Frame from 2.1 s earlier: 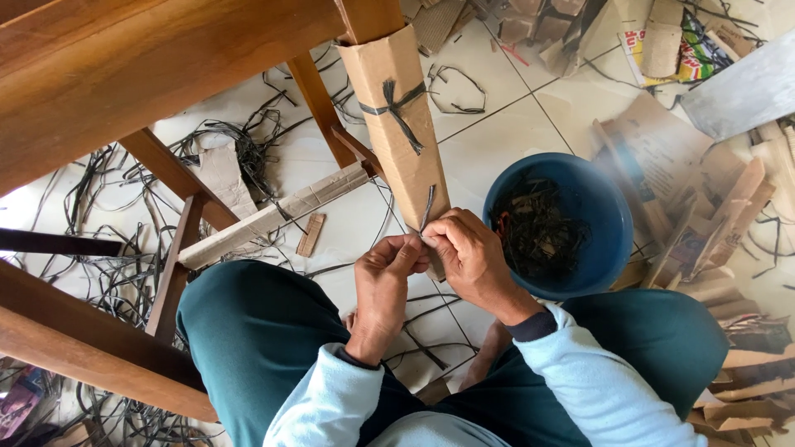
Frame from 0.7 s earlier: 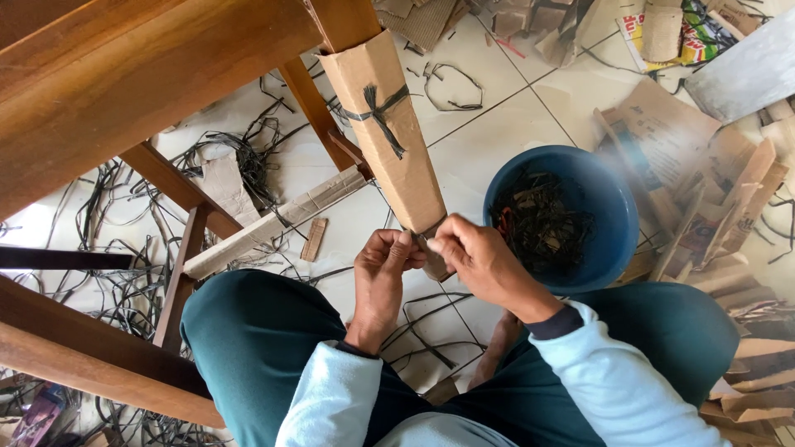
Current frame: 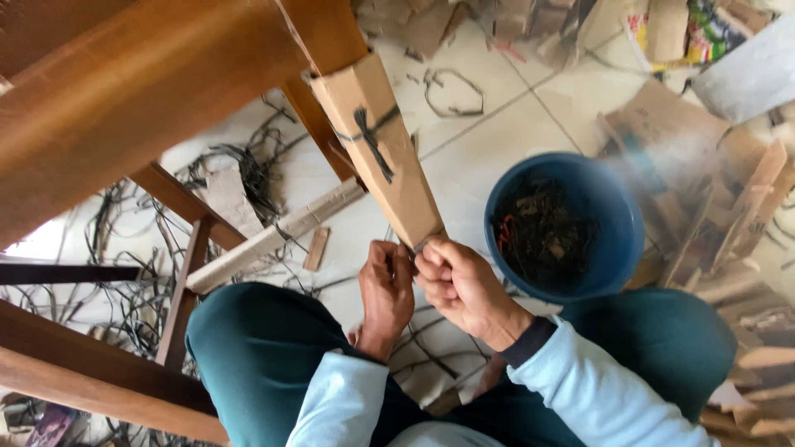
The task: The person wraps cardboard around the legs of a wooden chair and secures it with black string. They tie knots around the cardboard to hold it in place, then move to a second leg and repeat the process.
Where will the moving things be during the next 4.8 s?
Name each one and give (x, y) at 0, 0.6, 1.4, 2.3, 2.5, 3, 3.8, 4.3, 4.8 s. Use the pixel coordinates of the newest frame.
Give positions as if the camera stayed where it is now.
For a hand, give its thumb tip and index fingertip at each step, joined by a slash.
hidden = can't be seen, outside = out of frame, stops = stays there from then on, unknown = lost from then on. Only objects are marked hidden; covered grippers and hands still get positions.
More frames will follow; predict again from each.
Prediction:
carved brown wooden chair: (161, 112) (140, 128) (143, 123) (157, 123) (145, 126) (146, 103) (186, 123) (186, 120) (184, 100)
left hand: (396, 249)/(399, 262) (129, 362)/(2, 415) (154, 359)/(126, 381) (71, 379)/(160, 367) (55, 392)/(146, 367) (62, 386)/(144, 354) (104, 362)/(141, 364) (93, 357)/(164, 343) (98, 355)/(163, 346)
right hand: (425, 246)/(441, 261) (403, 264)/(434, 214) (389, 214)/(398, 176) (394, 155)/(391, 141) (406, 151)/(400, 147) (404, 151)/(397, 144) (408, 159)/(398, 168) (407, 153)/(389, 152) (426, 128)/(410, 138)

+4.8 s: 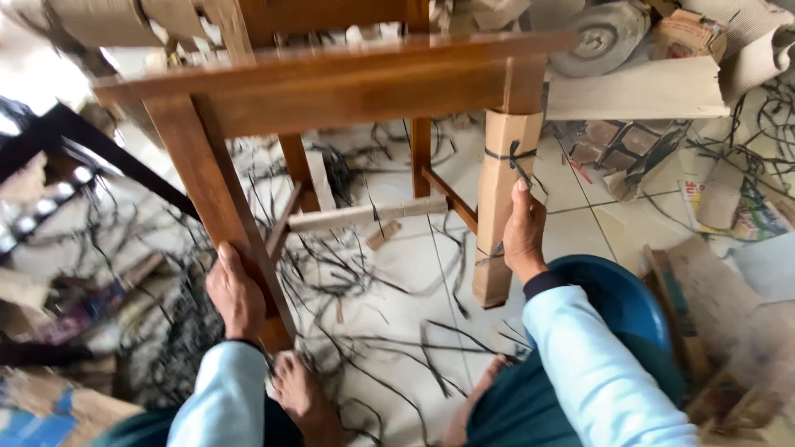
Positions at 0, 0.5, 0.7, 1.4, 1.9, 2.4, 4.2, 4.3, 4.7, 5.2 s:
carved brown wooden chair: (350, 106) (410, 114) (418, 102) (407, 105) (387, 123) (434, 141) (443, 89) stops
blue plastic basin of strings: (602, 310) (602, 310) (602, 310) (597, 322) (497, 308) (463, 301) (441, 309) stops
pale corrugated cardboard sheet: hidden hidden hidden hidden hidden hidden (374, 251) (382, 245) (362, 278) (332, 229)
left hand: (219, 248)/(250, 269) (286, 252)/(300, 272) (316, 250)/(326, 273) (313, 248)/(325, 259) (310, 240)/(327, 251) (321, 236)/(310, 229) (371, 320)/(412, 204) (364, 291)/(392, 236) (362, 269)/(359, 265) (310, 230)/(308, 239)
right hand: (521, 186)/(501, 192) (582, 186)/(554, 194) (601, 169)/(577, 187) (539, 313)/(533, 323) (443, 355)/(444, 338) (454, 349)/(457, 339) unknown

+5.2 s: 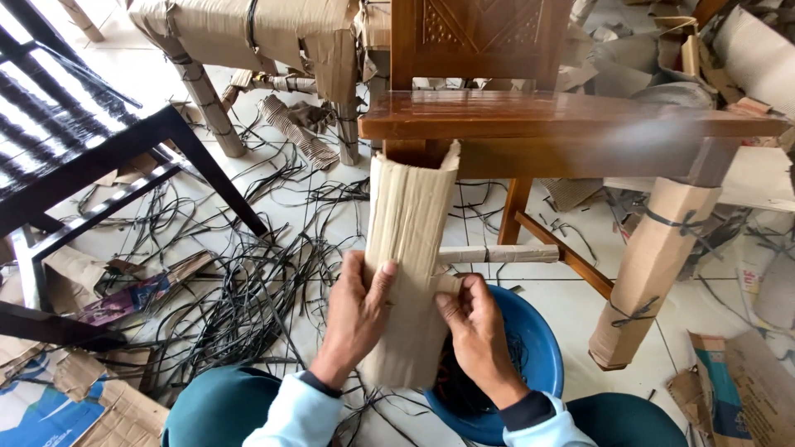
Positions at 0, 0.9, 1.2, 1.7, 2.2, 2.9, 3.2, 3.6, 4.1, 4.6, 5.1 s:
pale corrugated cardboard sheet: (407, 267) (408, 269) (403, 278) (402, 282) (408, 274) (401, 261) (396, 235) (402, 258) (402, 258) (391, 260) (394, 261)
left hand: (392, 267)/(382, 273) (392, 261)/(380, 255) (374, 266)/(376, 276) (363, 264)/(372, 280) (367, 258)/(377, 276) (427, 264)/(372, 222) (426, 255)/(388, 217) (428, 252)/(384, 218) (437, 282)/(364, 243) (419, 298)/(372, 260) (421, 295)/(375, 257)
right hand: (440, 296)/(447, 293) (432, 212)/(434, 190) (439, 222)/(437, 199) (432, 233)/(440, 211) (436, 228)/(438, 207) (416, 205)/(421, 190) (366, 239)/(393, 203) (417, 265)/(420, 235) (382, 341)/(415, 305) (474, 332)/(469, 322) (459, 330)/(457, 330)

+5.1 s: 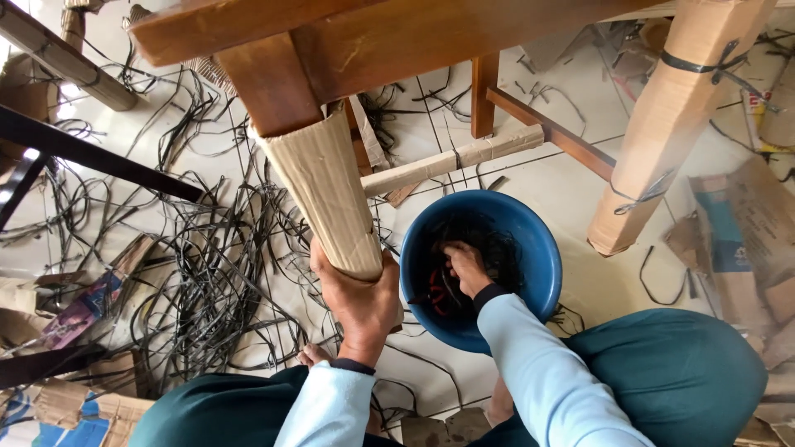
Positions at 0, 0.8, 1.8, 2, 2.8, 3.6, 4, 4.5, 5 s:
pale corrugated cardboard sheet: (335, 217) (348, 221) (351, 236) (353, 236) (351, 241) (349, 249) stops
black string: (447, 263) (423, 218) (412, 235) (413, 232) (368, 163) (347, 184) (306, 193) (310, 190) (308, 187)
left hand: (381, 247)/(308, 222) (384, 246)/(299, 224) (298, 163)/(325, 158) (298, 165)/(317, 159) (274, 169)/(279, 160) (270, 170)/(279, 167) (278, 199)/(281, 194) (300, 200)/(311, 191) (295, 194)/(312, 194)
right hand: (445, 245)/(443, 243) (408, 184)/(406, 184) (354, 168)/(335, 170) (354, 169)/(335, 169) (367, 177)/(357, 150) (354, 190)/(338, 188) (335, 195)/(326, 199) (327, 190)/(325, 201) (324, 184)/(323, 183)

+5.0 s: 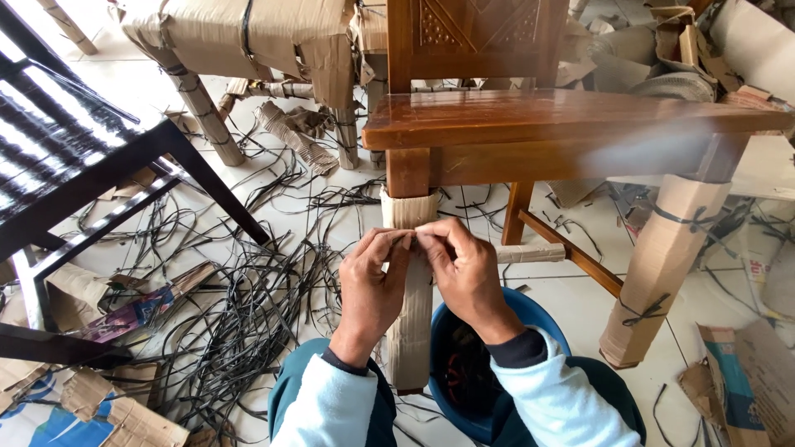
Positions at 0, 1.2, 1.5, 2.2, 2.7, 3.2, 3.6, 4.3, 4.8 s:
black string: (412, 233) (413, 240) (416, 241) (412, 233) (408, 233) (398, 237) (390, 236) (394, 234) (396, 233)
left hand: (404, 235)/(414, 238) (404, 244)/(412, 248) (404, 252)/(415, 254) (408, 248)/(415, 247) (399, 240)/(397, 242) (378, 231)/(386, 240) (379, 227)/(387, 234) (377, 225)/(380, 227) (389, 227)/(388, 234)
right hand: (422, 234)/(421, 234) (413, 245)/(418, 233) (415, 237)/(423, 241) (421, 237)/(415, 229) (430, 220)/(427, 230) (420, 233)/(412, 243) (412, 238)/(404, 245) (409, 242)/(418, 225) (404, 233)/(404, 252)

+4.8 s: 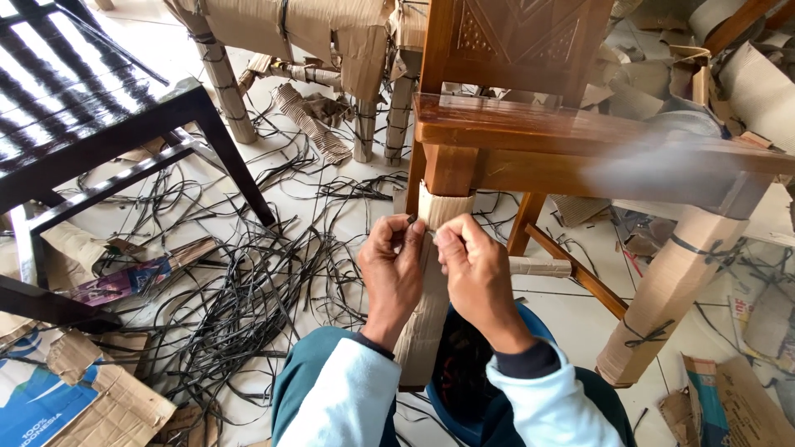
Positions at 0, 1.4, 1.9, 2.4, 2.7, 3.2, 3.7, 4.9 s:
black string: (429, 228) (441, 231) (433, 231) (462, 234) (443, 240) (437, 235) (444, 236) (448, 235)
left hand: (420, 222)/(418, 228) (428, 222)/(432, 230) (425, 220)/(427, 225) (443, 233)/(442, 240) (433, 224)/(435, 233) (404, 215)/(411, 230) (427, 220)/(425, 228) (437, 239)/(454, 226)
right hand: (440, 229)/(436, 248) (454, 231)/(448, 251) (446, 232)/(436, 251) (485, 229)/(475, 251) (442, 249)/(443, 269) (453, 242)/(448, 263) (462, 243)/(453, 258) (455, 241)/(450, 248)

